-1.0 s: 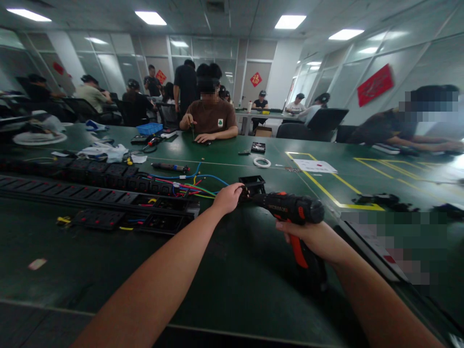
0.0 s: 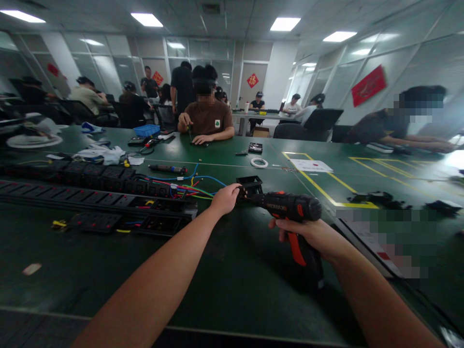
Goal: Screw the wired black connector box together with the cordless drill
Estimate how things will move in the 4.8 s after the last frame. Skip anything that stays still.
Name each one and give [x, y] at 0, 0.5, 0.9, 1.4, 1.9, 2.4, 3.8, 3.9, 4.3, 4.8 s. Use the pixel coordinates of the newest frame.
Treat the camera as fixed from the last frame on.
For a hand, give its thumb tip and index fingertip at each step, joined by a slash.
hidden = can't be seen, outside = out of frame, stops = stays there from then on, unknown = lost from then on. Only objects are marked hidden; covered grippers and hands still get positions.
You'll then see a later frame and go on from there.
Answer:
right hand: [275, 220]/[270, 217] [275, 220]/[274, 222] [275, 219]/[277, 225] [272, 221]/[278, 226] [274, 221]/[279, 226] [273, 221]/[274, 222] [273, 221]/[278, 227] stops

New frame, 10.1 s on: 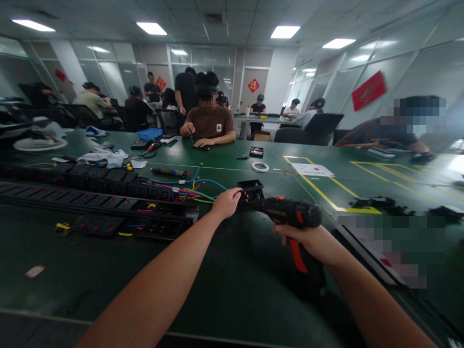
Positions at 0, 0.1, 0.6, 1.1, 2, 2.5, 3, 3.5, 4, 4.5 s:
right hand: [275, 227]/[276, 230] [275, 228]/[279, 234] [274, 228]/[282, 237] [274, 228]/[284, 237] [275, 229]/[283, 238] [274, 230]/[283, 238] [274, 228]/[277, 231] [274, 227]/[278, 232] [273, 227]/[279, 233] [275, 229]/[282, 236]

